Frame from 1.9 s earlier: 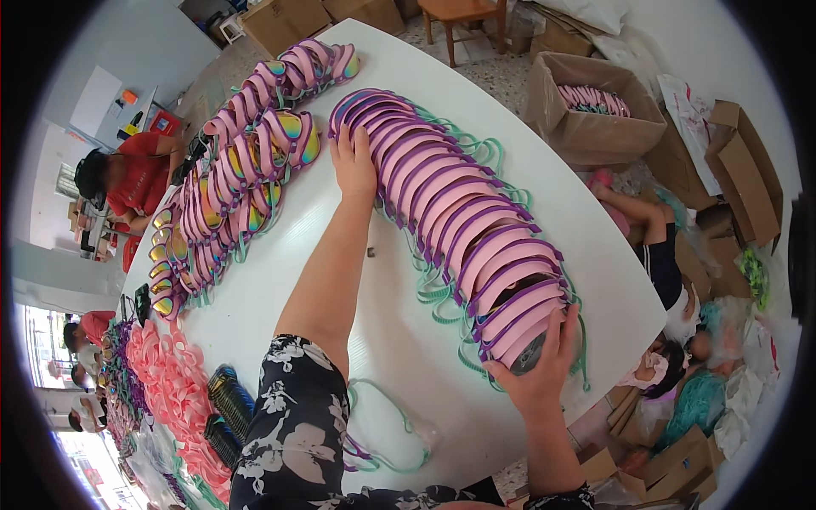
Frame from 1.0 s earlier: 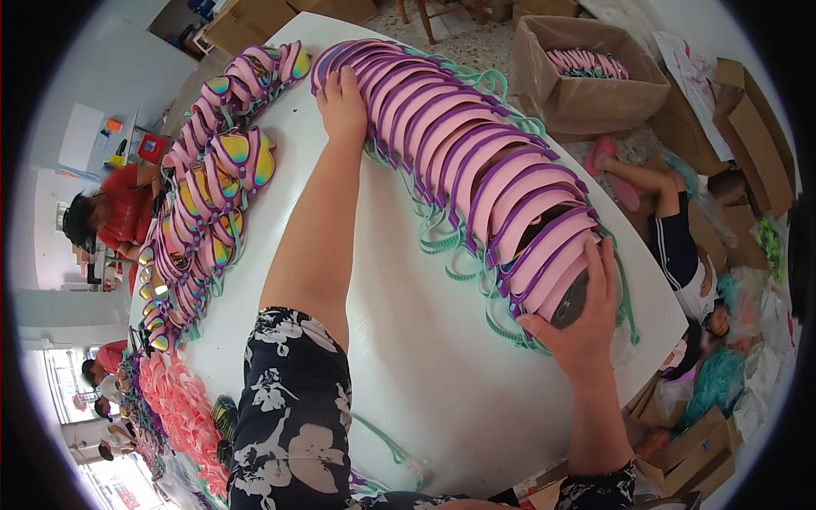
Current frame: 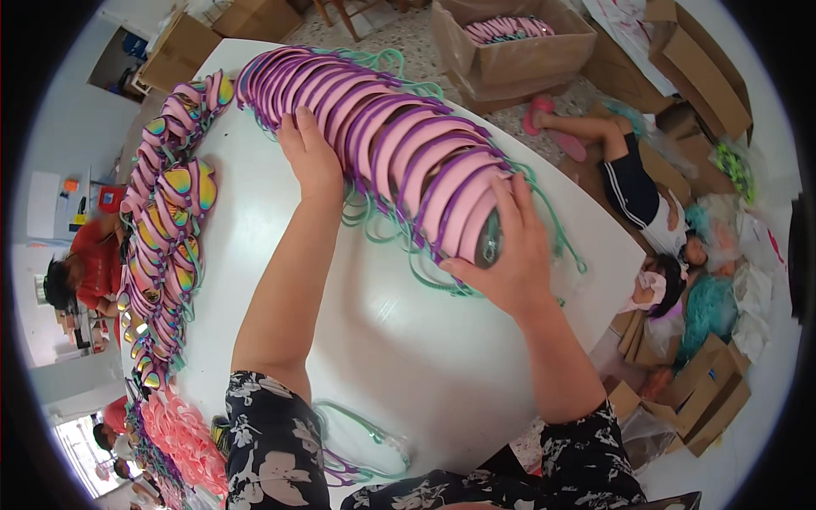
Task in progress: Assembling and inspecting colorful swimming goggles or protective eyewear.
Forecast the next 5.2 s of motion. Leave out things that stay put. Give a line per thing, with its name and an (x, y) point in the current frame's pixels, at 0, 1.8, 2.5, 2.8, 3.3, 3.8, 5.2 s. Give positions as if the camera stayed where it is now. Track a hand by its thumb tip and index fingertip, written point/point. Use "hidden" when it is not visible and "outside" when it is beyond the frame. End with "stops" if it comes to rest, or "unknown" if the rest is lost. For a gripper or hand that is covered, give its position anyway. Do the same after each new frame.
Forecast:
nested row of pink and purple goggles: (389, 138) (359, 223) stops
rainbow mirrored lens: hidden (297, 506) (297, 506) (297, 506) (295, 506) outside (408, 508)
left hand: (296, 112)/(287, 115) outside outside outside outside outside outside
right hand: (450, 265)/(499, 177) (411, 430)/(416, 402) (414, 394)/(421, 371) (376, 479)/(372, 479) (303, 501)/(284, 507) outside (421, 509)/(410, 507)

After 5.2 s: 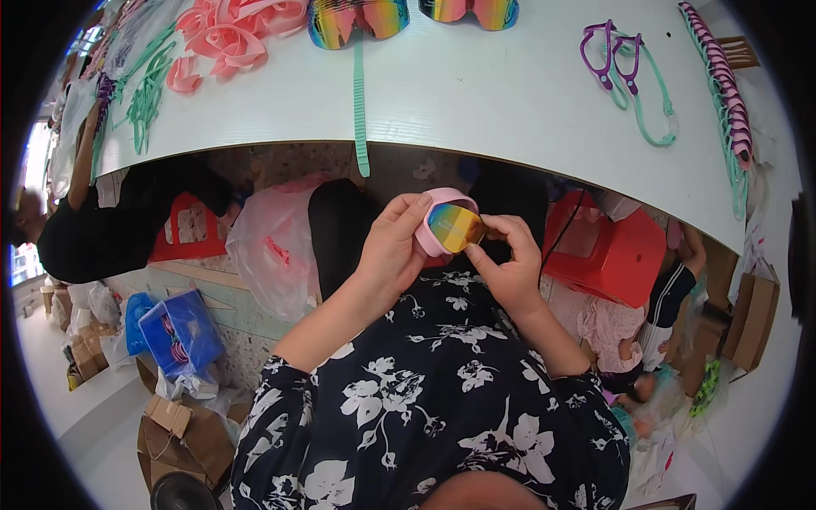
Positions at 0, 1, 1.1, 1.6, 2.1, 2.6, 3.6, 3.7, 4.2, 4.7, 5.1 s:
pink goggle gasket: (433, 219) (431, 219) (430, 220) (422, 232) (418, 241) (417, 241) (414, 246) (412, 245) (406, 251) (432, 265) (431, 263)
rainbow mirrored lens: (456, 227) (455, 222) (451, 223) (445, 233) (438, 242) (436, 243) (431, 246) (430, 248) (423, 252) (438, 267) (437, 264)
left hand: (419, 194)/(430, 199) (418, 216)/(415, 191) (421, 230)/(422, 201) (438, 255)/(432, 208) (442, 276)/(445, 210) (441, 275)/(440, 214) (440, 280)/(441, 220) (439, 283)/(442, 222) (433, 290)/(441, 230) (433, 305)/(443, 238) (426, 285)/(436, 228)
right hand: (470, 247)/(484, 220) (465, 246)/(479, 216) (464, 246)/(478, 216) (461, 255)/(470, 225) (458, 261)/(462, 231) (459, 260)/(463, 229) (454, 261)/(462, 232) (454, 261)/(463, 233) (448, 270)/(456, 244) (475, 259)/(457, 231) (471, 259)/(458, 245)

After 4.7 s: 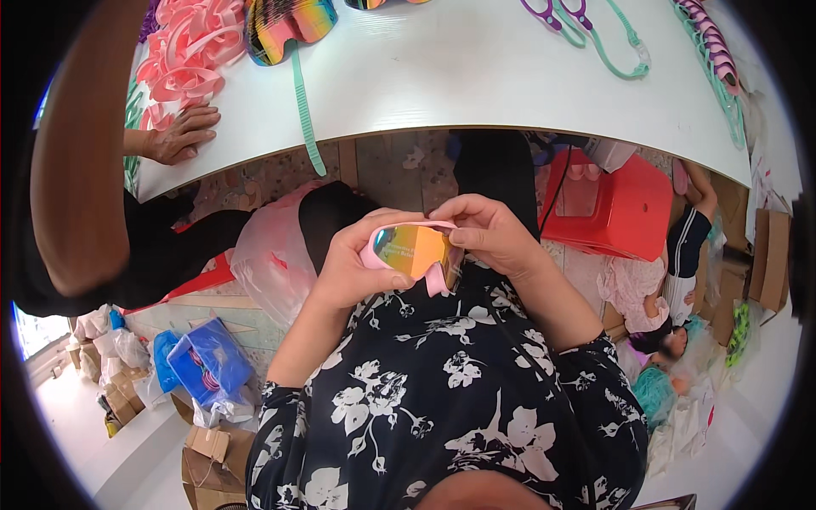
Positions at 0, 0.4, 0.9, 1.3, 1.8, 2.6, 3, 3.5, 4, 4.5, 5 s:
pink goggle gasket: (408, 249) (408, 247) (399, 233) (398, 235) (400, 234) (400, 239) (396, 234) (410, 247) (403, 239) stops
rainbow mirrored lens: (417, 250) (417, 247) (409, 237) (408, 234) (410, 232) (408, 236) (403, 232) (415, 244) (411, 236) (398, 231) (398, 233)
left hand: (412, 289)/(416, 219) (402, 270)/(409, 211) (417, 269)/(408, 201) (416, 267)/(410, 206) (418, 264)/(414, 206) (408, 265)/(410, 206) (411, 266)/(408, 206) (411, 278)/(416, 217) (409, 265)/(414, 211) (399, 256)/(403, 205) (403, 264)/(403, 205)
right hand: (453, 235)/(431, 210) (452, 235)/(436, 224) (437, 276)/(445, 226) (440, 267)/(444, 219) (441, 266)/(445, 218) (446, 241)/(442, 197) (441, 276)/(439, 221) (450, 237)/(443, 216) (447, 227)/(435, 221) (430, 278)/(425, 217) (431, 277)/(431, 221)

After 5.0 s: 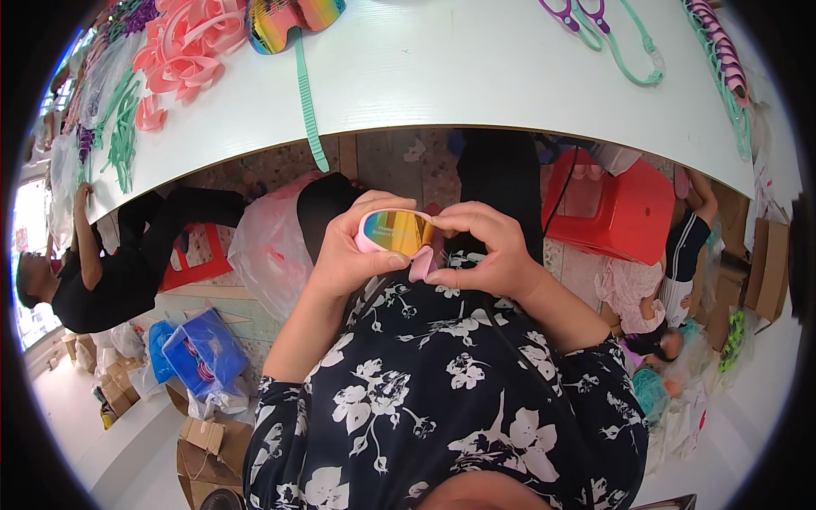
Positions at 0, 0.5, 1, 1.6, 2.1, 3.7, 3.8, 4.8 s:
pink goggle gasket: (402, 240) (398, 238) (397, 239) (427, 242) (421, 243) (423, 234) (423, 230) (424, 201)
rainbow mirrored lens: (402, 233) (398, 232) (397, 232) (431, 245) (425, 243) (425, 229) (423, 225) (425, 194)
left hand: (407, 266)/(408, 204) (404, 268)/(404, 202) (403, 266)/(401, 204) (424, 270)/(420, 216) (423, 258)/(405, 217) (403, 240)/(394, 205) (402, 238)/(393, 204) (420, 219)/(390, 191)
right hand: (434, 279)/(436, 222) (429, 275)/(435, 222) (429, 269)/(434, 226) (452, 243)/(440, 210) (457, 208)/(429, 212) (482, 228)/(467, 219) (478, 223)/(465, 213) (469, 225)/(456, 187)

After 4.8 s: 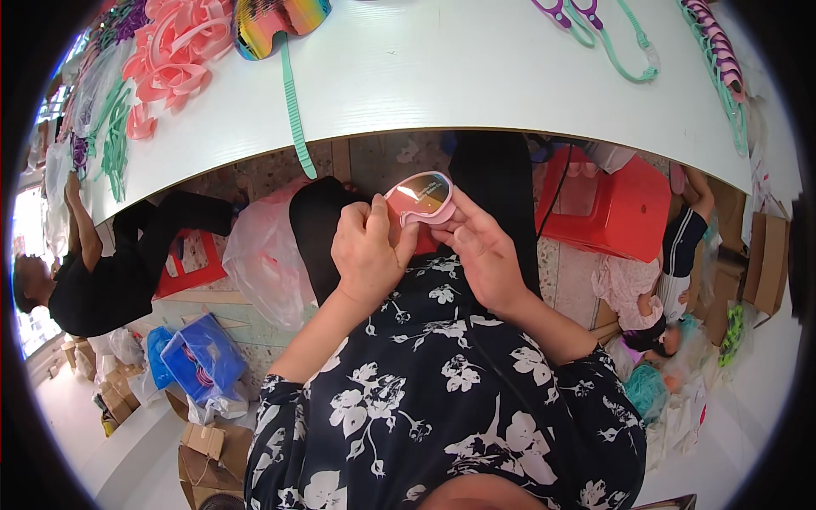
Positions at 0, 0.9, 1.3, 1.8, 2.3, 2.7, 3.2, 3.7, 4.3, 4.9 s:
pink goggle gasket: (416, 204) (443, 220) (443, 219) (434, 215) (439, 237) (433, 233) (428, 243) (415, 212) (399, 217) (429, 219)
rainbow mirrored lens: (416, 198) (443, 215) (443, 214) (435, 210) (440, 234) (437, 233) (436, 234) (426, 206) (409, 209) (441, 206)
purple goggle frame with mint strap: (597, 17) (597, 17) (597, 17) (597, 17) (597, 17) (597, 17) (597, 17) (597, 17) outside (640, 153)
left hand: (412, 223)/(381, 195) (448, 254)/(407, 208) (452, 254)/(408, 206) (429, 233)/(404, 198) (432, 251)/(418, 217) (425, 235)/(418, 210) (330, 213)/(341, 192) (438, 216)/(447, 187) (434, 227)/(433, 205) (461, 238)/(466, 214)
right hand: (461, 228)/(447, 189) (442, 239)/(443, 207) (436, 236)/(441, 208) (441, 235)/(434, 238) (449, 257)/(446, 211) (433, 249)/(448, 215) (448, 258)/(465, 226) (433, 248)/(457, 214) (587, 4)/(600, 8) (652, 200)/(660, 182)

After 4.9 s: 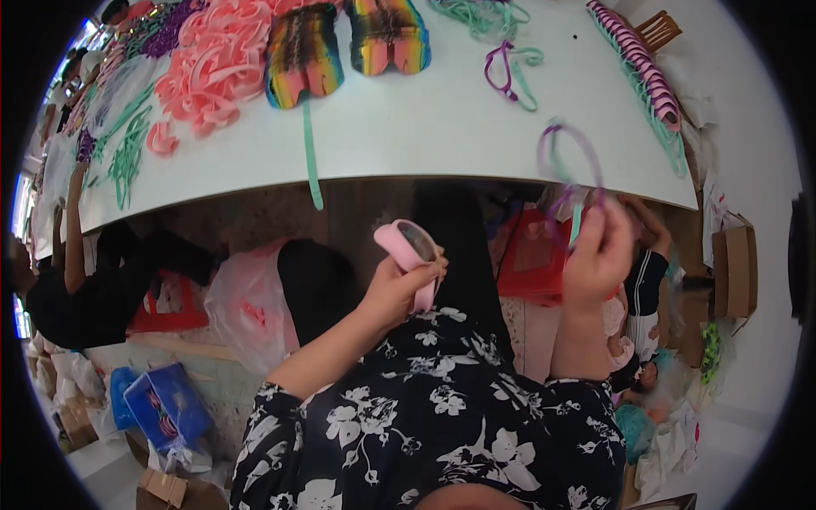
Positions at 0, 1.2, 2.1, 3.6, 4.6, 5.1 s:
pink goggle gasket: (408, 255) (404, 258) (453, 282) stops
rainbow mirrored lens: (418, 244) (411, 249) (453, 282) stops
purple goggle frame with mint strap: (570, 178) (411, 253) (456, 276) stops
left hand: (436, 267)/(438, 252) (423, 254)/(424, 238) (452, 270)/(452, 252) (440, 275)/(441, 268) (438, 290)/(432, 278) (440, 302)/(428, 295)
right hand: (585, 211)/(590, 198) (446, 272)/(446, 269) (467, 285)/(476, 271) (462, 285)/(460, 265) (471, 262)/(467, 267) (457, 296)/(471, 284)

